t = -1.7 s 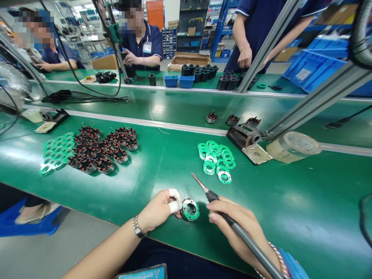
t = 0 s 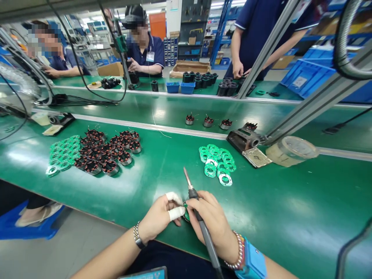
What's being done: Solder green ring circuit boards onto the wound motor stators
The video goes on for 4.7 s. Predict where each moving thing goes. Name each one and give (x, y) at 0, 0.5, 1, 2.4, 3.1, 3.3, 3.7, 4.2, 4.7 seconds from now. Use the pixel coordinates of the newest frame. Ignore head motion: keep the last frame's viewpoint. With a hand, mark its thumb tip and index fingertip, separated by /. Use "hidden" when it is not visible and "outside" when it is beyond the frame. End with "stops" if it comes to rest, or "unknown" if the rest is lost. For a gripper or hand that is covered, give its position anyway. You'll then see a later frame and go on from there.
soldering iron: (201, 222) (227, 227) (233, 237) (207, 220) (208, 211) (203, 203) (205, 204) (207, 206) (214, 222)
wound stator with green ring board: (187, 212) (189, 211) (189, 211) (190, 211) (189, 204) (193, 208) (193, 207) (193, 206) (196, 215)
left hand: (189, 208)/(182, 208) (185, 205)/(180, 207) (183, 206)/(180, 207) (174, 209)/(181, 209) (181, 222)/(183, 199) (183, 212)/(188, 202) (186, 209)/(182, 209) (185, 227)/(188, 203) (183, 211)/(188, 211)
right hand: (193, 207)/(184, 204) (209, 214)/(202, 209) (216, 224)/(204, 221) (194, 215)/(191, 203) (191, 207)/(190, 195) (191, 213)/(190, 195) unknown

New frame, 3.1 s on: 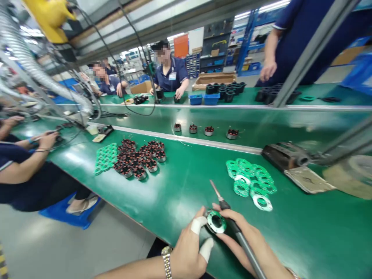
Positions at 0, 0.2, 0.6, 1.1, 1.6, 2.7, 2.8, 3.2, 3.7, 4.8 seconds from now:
soldering iron: (238, 234) (232, 224) (234, 226) (237, 228) (247, 250) (276, 214) (268, 212) (245, 248) (253, 258) outside
wound stator with green ring board: (216, 222) (221, 227) (221, 226) (221, 225) (224, 236) (192, 154) stops
wound motor stator: (160, 157) (160, 157) (160, 157) (160, 157) (160, 157) (160, 157) (162, 159) (169, 170) (198, 222) (209, 232)
green ring circuit board: (262, 202) (262, 202) (262, 202) (262, 202) (262, 202) (263, 199) (258, 198) (229, 229) (231, 235) (231, 238)
left hand: (207, 242)/(208, 216) (208, 230)/(214, 220) (211, 227)/(207, 227) (210, 247)/(215, 220) (208, 228)/(214, 230) (188, 176)/(185, 158) (175, 173)/(174, 157) (172, 172)/(174, 171) (182, 240)/(177, 200) (206, 239)/(216, 220)

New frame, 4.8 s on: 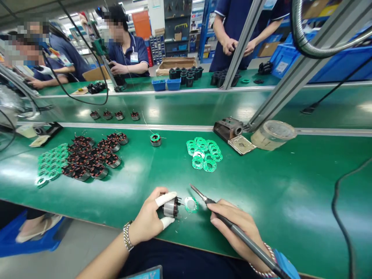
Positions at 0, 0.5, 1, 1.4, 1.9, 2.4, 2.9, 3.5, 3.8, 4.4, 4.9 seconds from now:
soldering iron: (232, 226) (235, 225) (233, 224) (229, 227) (244, 220) (301, 159) (224, 218) (214, 210) (208, 207) (192, 208) (189, 209)
green ring circuit board: (191, 205) (191, 205) (191, 205) (191, 205) (191, 205) (191, 205) (197, 204) (193, 205) (193, 196) (180, 205) (181, 204)
left hand: (170, 214)/(177, 195) (171, 214)/(178, 196) (171, 213)/(178, 196) (171, 214)/(178, 196) (170, 214)/(178, 196) (168, 212)/(176, 195) (174, 213)/(175, 191) (179, 217)/(177, 191) stops
right hand: (215, 214)/(208, 209) (215, 214)/(210, 214) (213, 214)/(208, 213) (213, 218)/(207, 219) (225, 208)/(219, 207) (286, 141)/(283, 139) (211, 210)/(202, 204) (193, 214)/(195, 197) (189, 200)/(188, 188) (172, 214)/(174, 195) (173, 210)/(173, 196)

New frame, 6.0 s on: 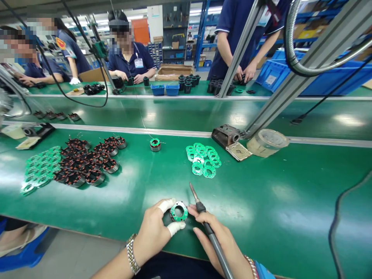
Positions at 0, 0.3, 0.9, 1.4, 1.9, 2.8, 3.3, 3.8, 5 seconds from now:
soldering iron: (210, 232) (209, 231) (192, 222) (195, 216) (193, 216) (191, 222) (222, 236) (222, 238) (201, 221)
green ring circuit board: (179, 212) (179, 211) (179, 210) (182, 215) (182, 216) (179, 215) (185, 216) stops
right hand: (199, 225)/(194, 220) (197, 221)/(191, 212) (181, 221)/(177, 205) (182, 204)/(177, 201) (180, 205)/(174, 201) (183, 210)/(176, 205) (207, 227)/(196, 222) (205, 227)/(192, 226) (187, 218)/(178, 207)

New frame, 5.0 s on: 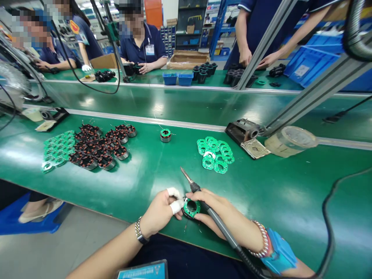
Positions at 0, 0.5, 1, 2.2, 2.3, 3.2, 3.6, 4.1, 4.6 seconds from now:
soldering iron: (213, 215) (212, 221) (200, 214) (221, 217) (228, 221) (235, 227) (206, 216) (209, 218) (200, 219)
wound motor stator: (191, 209) (192, 209) (185, 210) (188, 209) (188, 209) (188, 208) (188, 210) (189, 209) (186, 215)
green ring circuit board: (192, 207) (193, 208) (186, 209) (189, 207) (189, 206) (188, 206) (188, 207) (191, 208) (186, 213)
left hand: (185, 200)/(182, 203) (188, 213)/(185, 215) (188, 208)/(181, 208) (183, 201)/(178, 205) (183, 200)/(178, 205) (182, 200)/(178, 204) (182, 198)/(178, 204) (187, 224)/(188, 224) (185, 209)/(180, 208)
right hand: (196, 211)/(188, 199) (197, 213)/(193, 199) (188, 201)/(181, 199) (202, 202)/(196, 201) (208, 208)/(200, 201) (217, 217)/(205, 212) (195, 213)/(188, 212) (193, 215)/(187, 206) (190, 204)/(182, 206)

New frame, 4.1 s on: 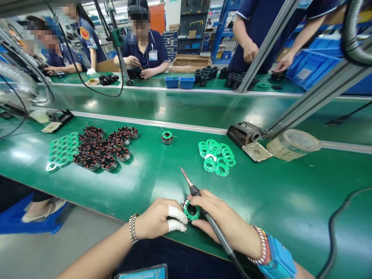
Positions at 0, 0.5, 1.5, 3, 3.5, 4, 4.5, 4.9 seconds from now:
soldering iron: (210, 220) (202, 221) (230, 234) (207, 223) stops
left hand: (188, 226)/(189, 226) (187, 210)/(181, 209) (184, 201)/(179, 206) (179, 208)/(180, 205) (174, 210)/(179, 209) (177, 213)/(180, 212) (177, 210)/(180, 208) (178, 219)/(185, 205)
right hand: (194, 217)/(188, 207) (191, 206)/(184, 208) (216, 223)/(206, 213) (193, 217)/(190, 208) (194, 217)/(190, 208) (193, 218)/(189, 210) (194, 217)/(189, 209) (192, 213)/(189, 207)

